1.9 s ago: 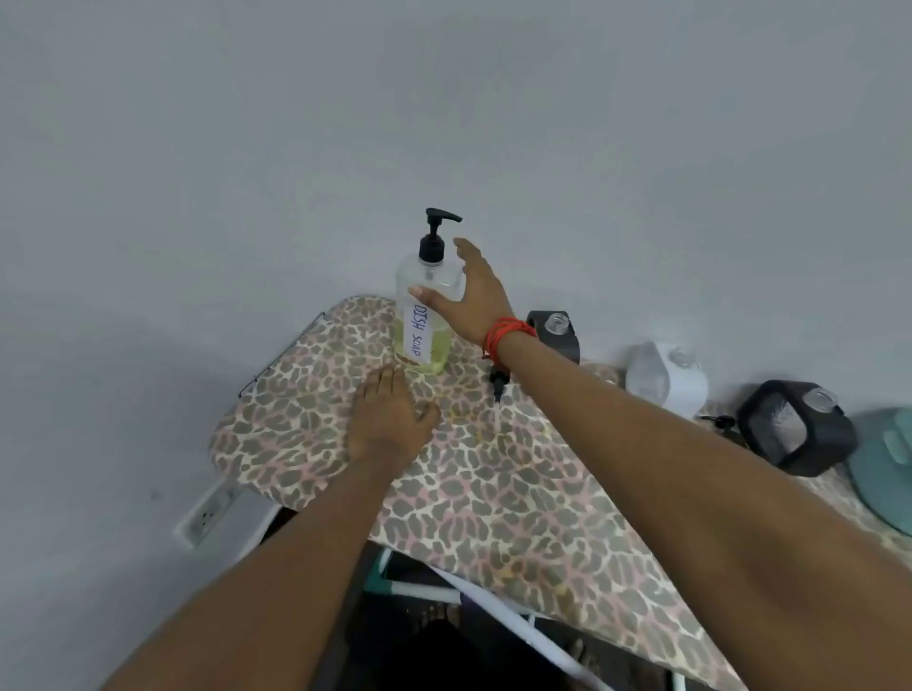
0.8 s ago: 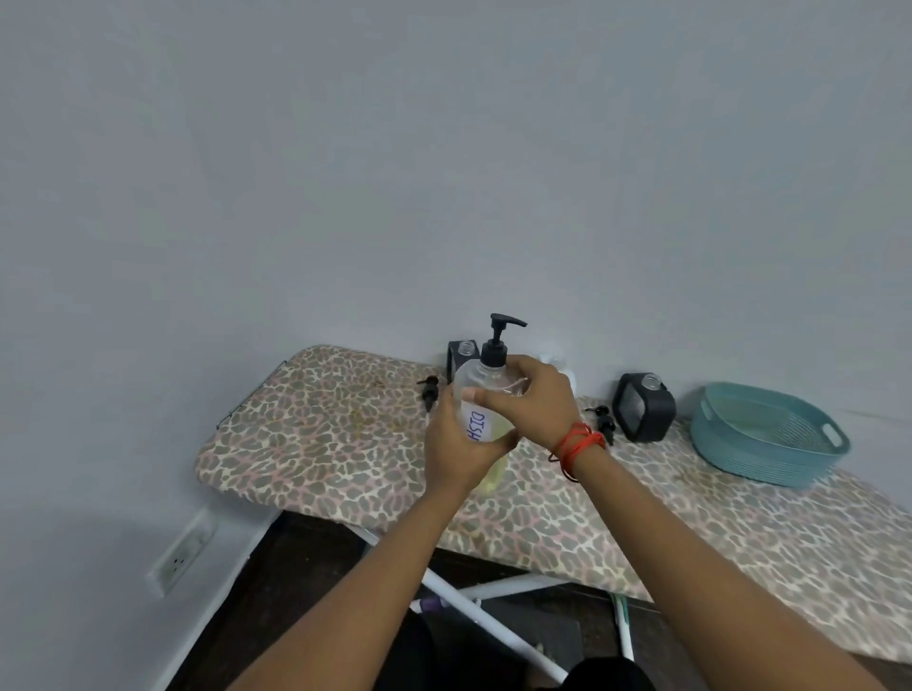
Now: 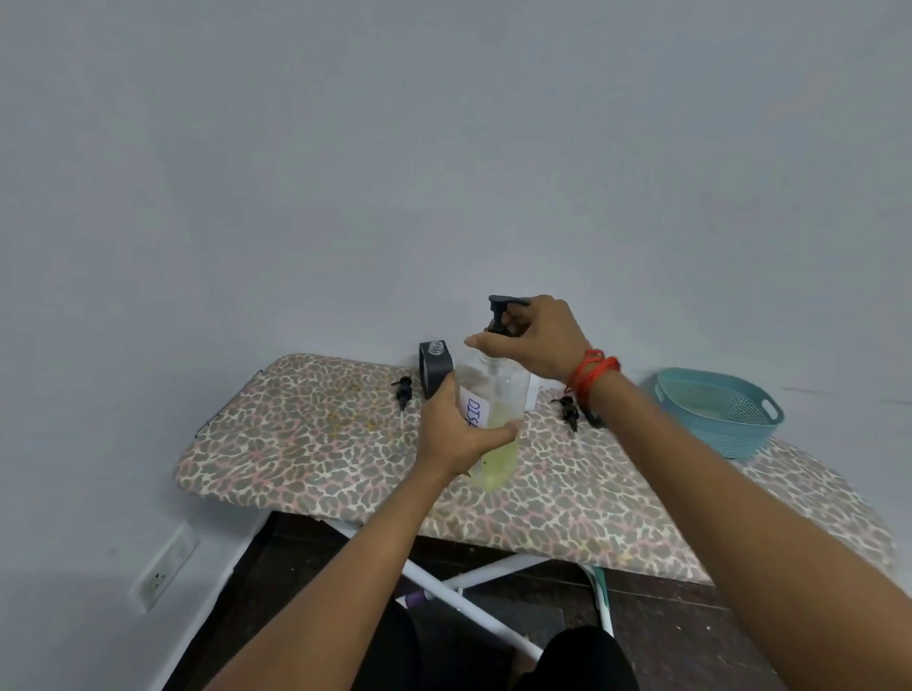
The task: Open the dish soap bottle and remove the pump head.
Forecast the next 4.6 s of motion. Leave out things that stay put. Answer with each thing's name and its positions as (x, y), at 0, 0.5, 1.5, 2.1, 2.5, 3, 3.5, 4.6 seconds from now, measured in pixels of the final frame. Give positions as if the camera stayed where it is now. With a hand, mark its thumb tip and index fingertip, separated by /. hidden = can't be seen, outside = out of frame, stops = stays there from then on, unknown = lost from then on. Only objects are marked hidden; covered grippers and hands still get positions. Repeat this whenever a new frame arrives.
clear dish soap bottle: (493, 417) (496, 398) (498, 394) (498, 401) (487, 413) (469, 435) (471, 435) (582, 442)
black pump head with long tube: (499, 322) (514, 314) (511, 307) (515, 312) (515, 302) (514, 272) (520, 260) (662, 386)
left hand: (520, 422)/(481, 378) (537, 403)/(481, 360) (533, 404)/(483, 362) (533, 412)/(483, 366) (525, 426)/(473, 377) (502, 450)/(453, 402) (505, 451)/(457, 400) (615, 460)/(571, 415)
right hand: (469, 338)/(499, 344) (482, 324)/(521, 296) (492, 316)/(532, 286) (510, 325)/(534, 280) (492, 309)/(502, 311) (499, 281)/(506, 277) (508, 268)/(515, 260) (654, 397)/(665, 382)

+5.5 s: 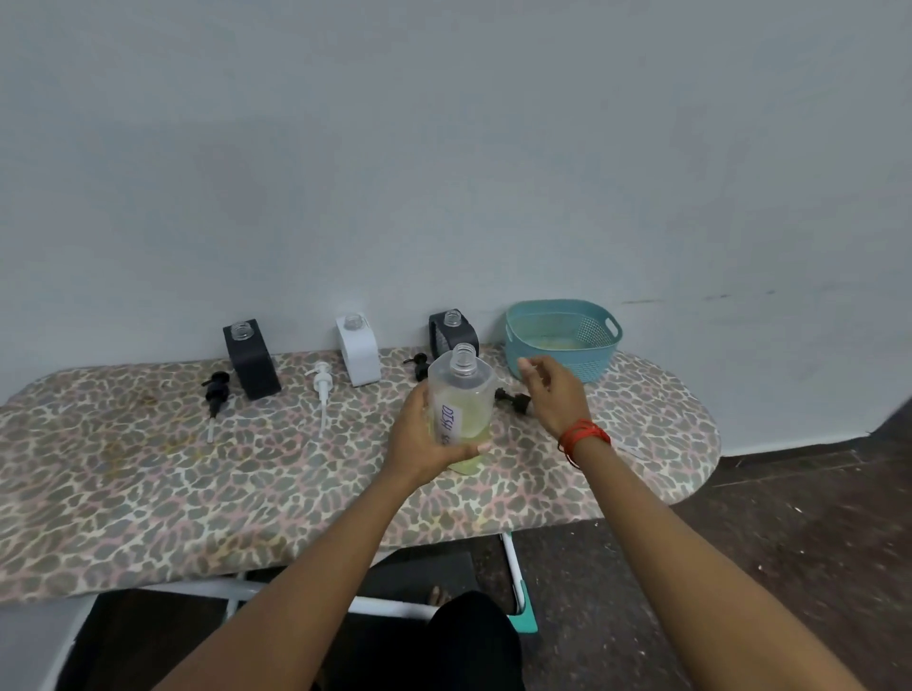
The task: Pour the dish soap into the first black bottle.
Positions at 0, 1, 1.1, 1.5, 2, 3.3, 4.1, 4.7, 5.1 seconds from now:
clear dish soap bottle: (462, 409) (431, 412) (420, 412) (405, 422) (399, 423) (385, 414) (365, 402) (364, 391) (368, 381)
black square dispenser bottle: (251, 359) (251, 359) (251, 359) (251, 359) (248, 356) (278, 432) stops
left hand: (484, 451)/(441, 383) (318, 461)/(301, 432) (318, 461)/(301, 433) (275, 425)/(235, 392) (270, 377)/(230, 328) (303, 469)/(263, 404) stops
right hand: (519, 360)/(522, 370) (400, 387)/(418, 358) (393, 384)/(410, 356) (383, 389)/(412, 361) (383, 385)/(410, 360) (354, 404)/(373, 348) (341, 437)/(324, 367) (347, 431)/(318, 368) (348, 426)/(314, 365)

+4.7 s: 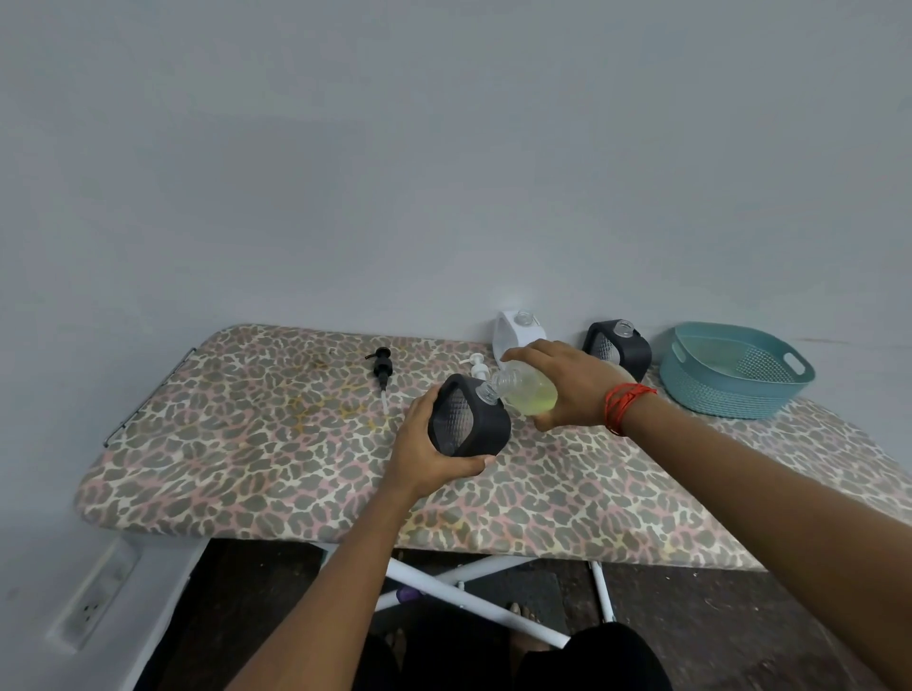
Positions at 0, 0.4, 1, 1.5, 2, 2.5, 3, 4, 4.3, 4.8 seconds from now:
clear dish soap bottle: (556, 389) (560, 380) (564, 370) (567, 370) (568, 367) (568, 366) (566, 366) (566, 365) (560, 379) (585, 410)
right hand: (534, 427)/(507, 358) (533, 422)/(504, 355) (538, 418)/(505, 351) (540, 419)/(505, 352) (541, 417)/(505, 349) (541, 416)/(504, 349) (540, 412)/(504, 348) (538, 410)/(503, 348) (526, 418)/(502, 348) (562, 394)/(590, 344)

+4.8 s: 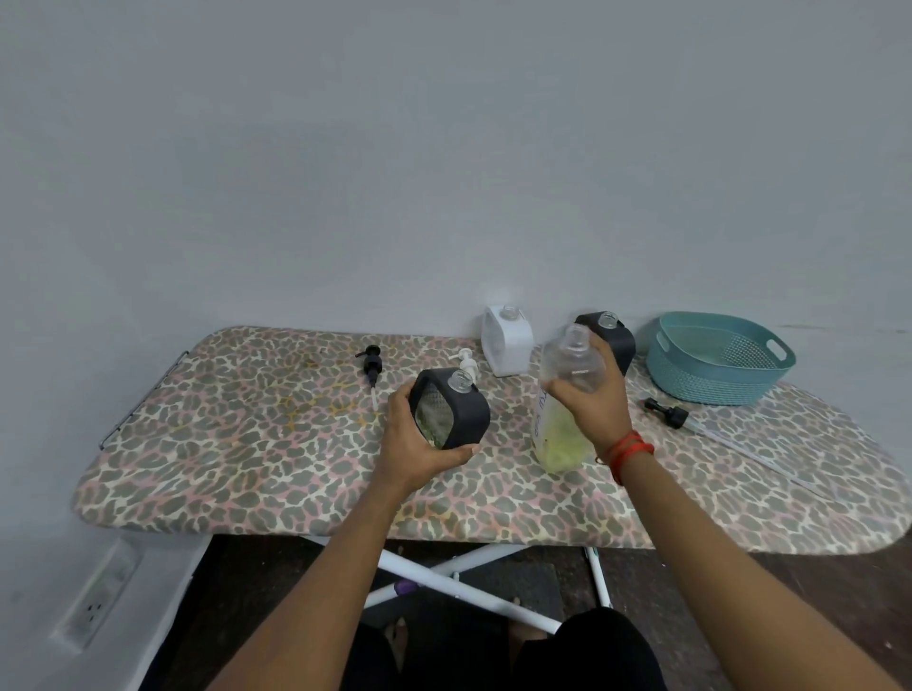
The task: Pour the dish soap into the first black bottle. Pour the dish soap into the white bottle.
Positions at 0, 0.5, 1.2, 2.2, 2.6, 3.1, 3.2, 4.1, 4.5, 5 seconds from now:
black square dispenser bottle: (449, 409) (437, 412) (440, 424) (440, 423) (443, 400) (430, 394) (422, 382) (415, 332) stops
left hand: (474, 449)/(420, 387) (471, 464)/(411, 395) (420, 437)/(410, 404) (483, 463)/(395, 422) (500, 430)/(422, 388) (474, 430)/(439, 415) (464, 413)/(431, 399) (456, 351)/(402, 323) (527, 372)/(476, 312) (528, 374)/(488, 312)
right hand: (544, 386)/(571, 336) (551, 396)/(590, 342) (552, 397)/(590, 345) (553, 398)/(589, 347) (555, 396)/(588, 349) (554, 396)/(589, 345) (557, 396)/(599, 344) stops

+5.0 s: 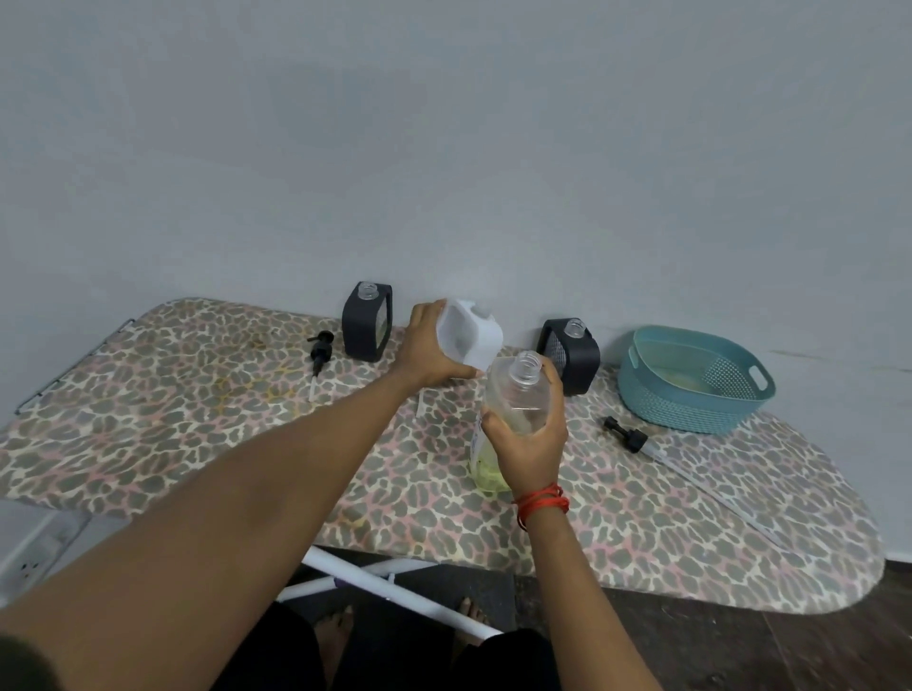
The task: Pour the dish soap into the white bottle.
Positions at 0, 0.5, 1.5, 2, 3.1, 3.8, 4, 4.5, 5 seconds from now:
clear dish soap bottle: (512, 423) (508, 425) (492, 388) (488, 394) (500, 371) (500, 365) stops
white square dispenser bottle: (469, 335) (380, 411) (384, 419) stops
left hand: (478, 376)/(446, 306) (400, 456)/(361, 373) (391, 469)/(365, 382) stops
right hand: (487, 410)/(537, 354) (484, 408)/(537, 356) (459, 419)/(452, 342) (462, 427)/(445, 351) (469, 422)/(440, 350) (474, 415)/(438, 349) stops

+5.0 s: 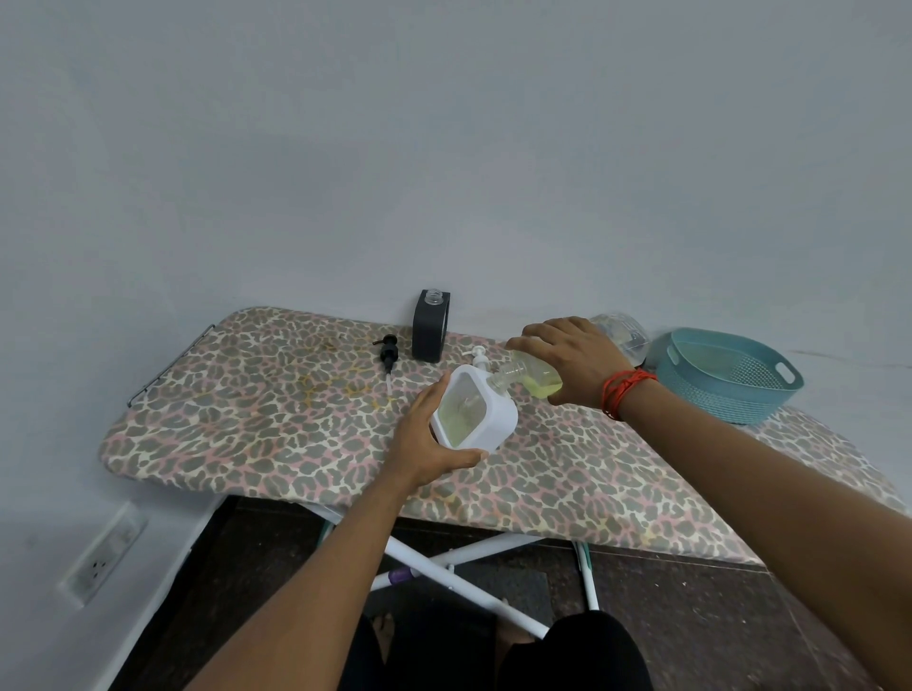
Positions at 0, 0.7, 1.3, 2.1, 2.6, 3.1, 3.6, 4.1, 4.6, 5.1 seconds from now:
clear dish soap bottle: (571, 355) (571, 355) (572, 368) (610, 406) (612, 408) (613, 410) (615, 411) (615, 411) (617, 411) (622, 411)
left hand: (484, 455)/(453, 375) (485, 455)/(451, 375) (485, 455)/(452, 374) (485, 453)/(432, 386) (508, 453)/(410, 385) (435, 417)/(434, 379) (442, 407)/(434, 383) (436, 409)/(435, 381) (423, 406)/(418, 396) (505, 428)/(461, 408)
right hand: (550, 402)/(513, 344) (548, 403)/(514, 344) (537, 410)/(516, 345) (586, 383)/(630, 345) (585, 389)/(642, 348) (592, 389)/(646, 348) (590, 389)/(644, 348) (591, 390)/(642, 349) (589, 390)/(649, 346) (591, 391)/(654, 345)

